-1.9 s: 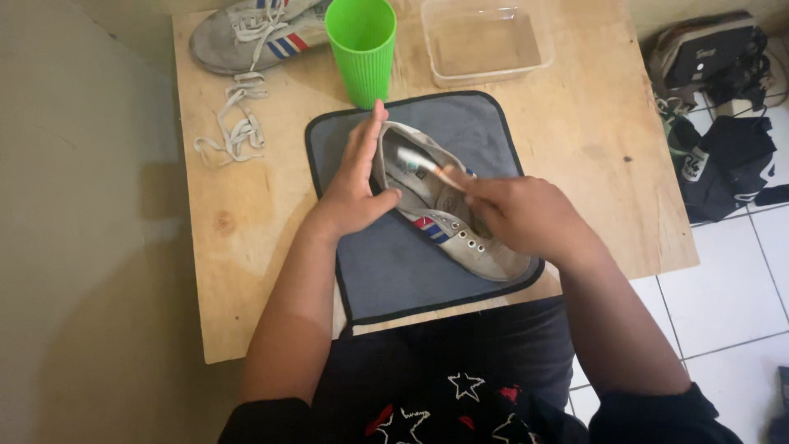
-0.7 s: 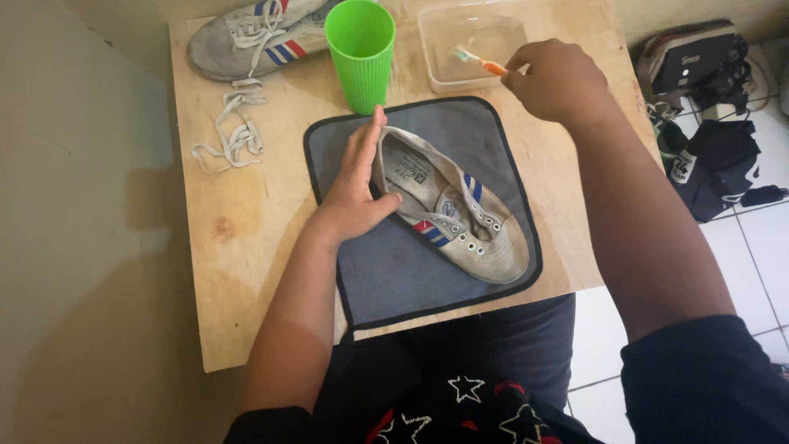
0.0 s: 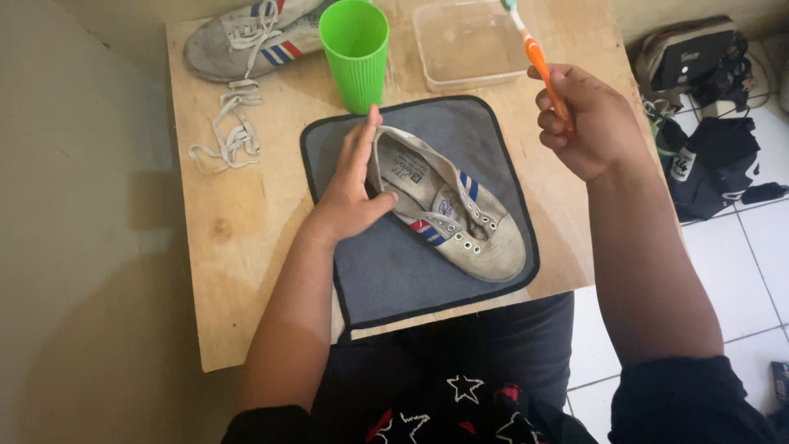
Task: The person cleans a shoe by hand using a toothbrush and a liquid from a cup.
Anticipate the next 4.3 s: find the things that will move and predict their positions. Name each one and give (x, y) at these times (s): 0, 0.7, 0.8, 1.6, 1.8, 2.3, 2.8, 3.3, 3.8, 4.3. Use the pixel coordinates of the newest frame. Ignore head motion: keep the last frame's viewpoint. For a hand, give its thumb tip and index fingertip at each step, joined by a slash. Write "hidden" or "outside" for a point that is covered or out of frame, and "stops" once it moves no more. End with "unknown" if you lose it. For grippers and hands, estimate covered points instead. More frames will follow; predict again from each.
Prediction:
orange and white toothbrush: (538, 60) (537, 40) (551, 36) (436, 176) (435, 189) (449, 181) (447, 162) (430, 166) (423, 184) (432, 180)
right hand: (554, 77)/(535, 74) (538, 85)/(541, 61) (540, 84)/(541, 70) (455, 185)/(467, 196) (458, 195)/(470, 207) (465, 191)/(479, 203) (466, 176)/(480, 187) (458, 184)/(465, 192) (448, 193)/(458, 202) (447, 189)/(463, 196)

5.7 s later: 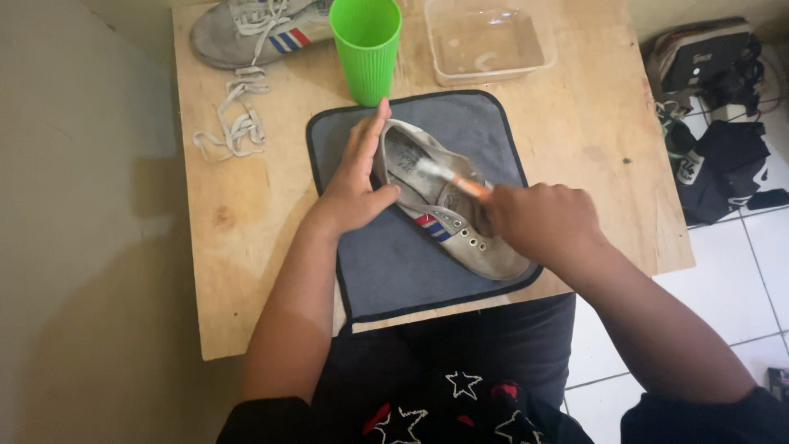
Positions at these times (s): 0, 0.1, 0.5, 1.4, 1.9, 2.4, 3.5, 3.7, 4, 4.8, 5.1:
orange and white toothbrush: (472, 187) (470, 175) (465, 176) (445, 186) (454, 177) (447, 162) (435, 180) (432, 173) (445, 167) (435, 154) (442, 158)
right hand: (494, 200)/(511, 215) (491, 195)/(507, 206) (480, 196)/(498, 207) (472, 198)/(481, 207) (476, 190)/(487, 205) (466, 179)/(478, 191) (473, 206)/(440, 176) (466, 198)/(437, 174) (473, 191)/(445, 170) (458, 181)/(437, 165) (470, 184)/(438, 167)

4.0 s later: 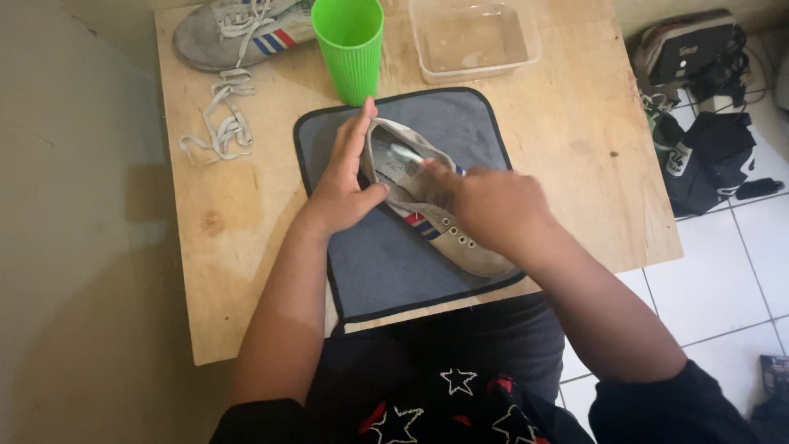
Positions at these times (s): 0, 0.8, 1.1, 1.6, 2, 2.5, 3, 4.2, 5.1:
orange and white toothbrush: (432, 166) (422, 154) (429, 157) (414, 167) (413, 169) (426, 170) (415, 152) (428, 183) (465, 214)
right hand: (460, 189)/(432, 170) (445, 180)/(424, 164) (457, 182)/(425, 166) (440, 190)/(415, 171) (438, 185)/(416, 170) (453, 188)/(430, 176) (441, 187)/(412, 159) (461, 211)/(429, 182) (487, 248)/(483, 213)

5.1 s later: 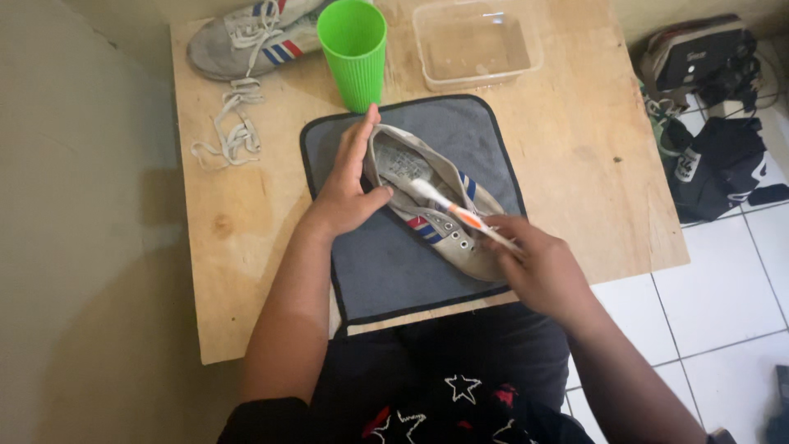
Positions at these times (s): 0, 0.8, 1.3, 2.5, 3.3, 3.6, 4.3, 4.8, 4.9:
orange and white toothbrush: (467, 217) (478, 233) (468, 212) (453, 190) (452, 181) (449, 186) (424, 187) (437, 181) (438, 166)
right hand: (490, 250)/(486, 216) (506, 265)/(503, 243) (489, 250)/(473, 230) (479, 226)/(462, 208) (475, 213)/(463, 197) (474, 212)/(462, 198) (453, 208)/(439, 194) (468, 203)/(454, 189) (465, 199)/(451, 182)

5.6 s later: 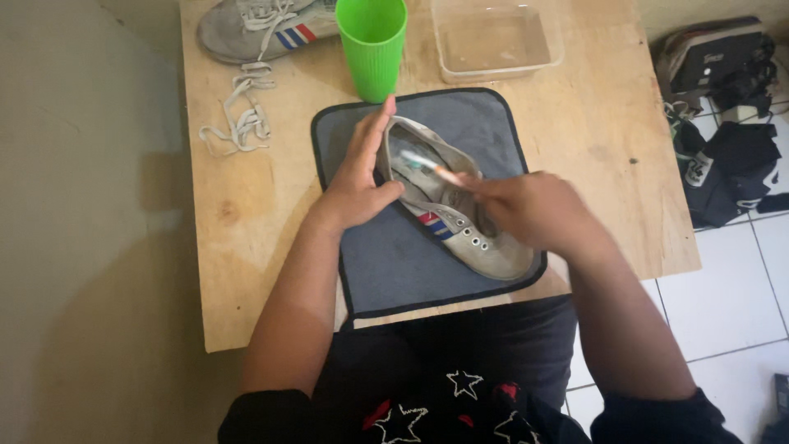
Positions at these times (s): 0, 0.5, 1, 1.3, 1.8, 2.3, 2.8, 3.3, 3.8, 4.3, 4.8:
orange and white toothbrush: (451, 178) (458, 168) (453, 164) (452, 177) (467, 172) (457, 167) (453, 162) (439, 167) (440, 177) (438, 178) (445, 182)
right hand: (482, 203)/(469, 195) (489, 197)/(472, 183) (471, 193)/(461, 187) (483, 206)/(469, 200) (494, 201)/(477, 186) (485, 199)/(469, 188) (471, 200)/(458, 188) (467, 206)/(453, 196) (466, 209)/(450, 199) (470, 211)/(453, 201) (481, 209)/(464, 201)

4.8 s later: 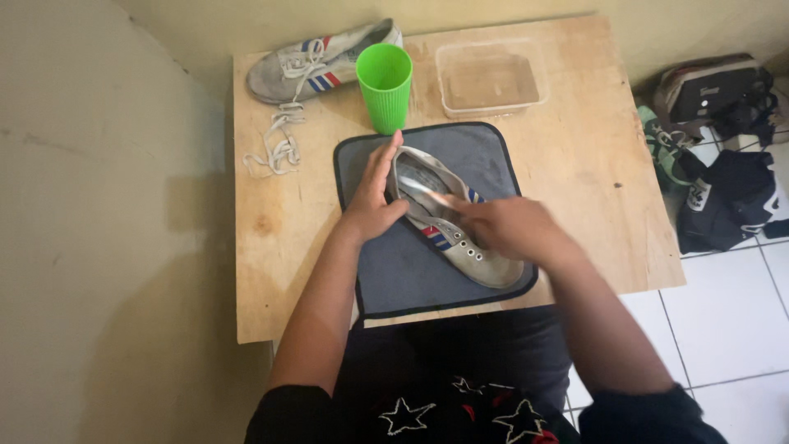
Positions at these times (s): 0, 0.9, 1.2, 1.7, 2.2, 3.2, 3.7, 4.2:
orange and white toothbrush: (443, 200) (468, 228) (468, 217) (486, 210) (565, 190) (552, 145) (535, 154) (534, 152)
gray striped sneaker without laces: (455, 218) (453, 217) (450, 216) (453, 217) (433, 224) (466, 220) stops
left hand: (401, 204)/(400, 135) (404, 203)/(400, 136) (406, 202)/(399, 138) (415, 177)/(407, 135) (356, 167)/(354, 167) (401, 261)/(398, 253) (439, 228)/(455, 208) (467, 190)/(464, 188)
right hand: (473, 223)/(460, 216) (485, 250)/(491, 202) (493, 234)/(490, 225) (512, 230)/(508, 223) (564, 227)/(560, 217) (558, 186)/(553, 182) (544, 190)/(540, 184) (545, 191)/(541, 184)

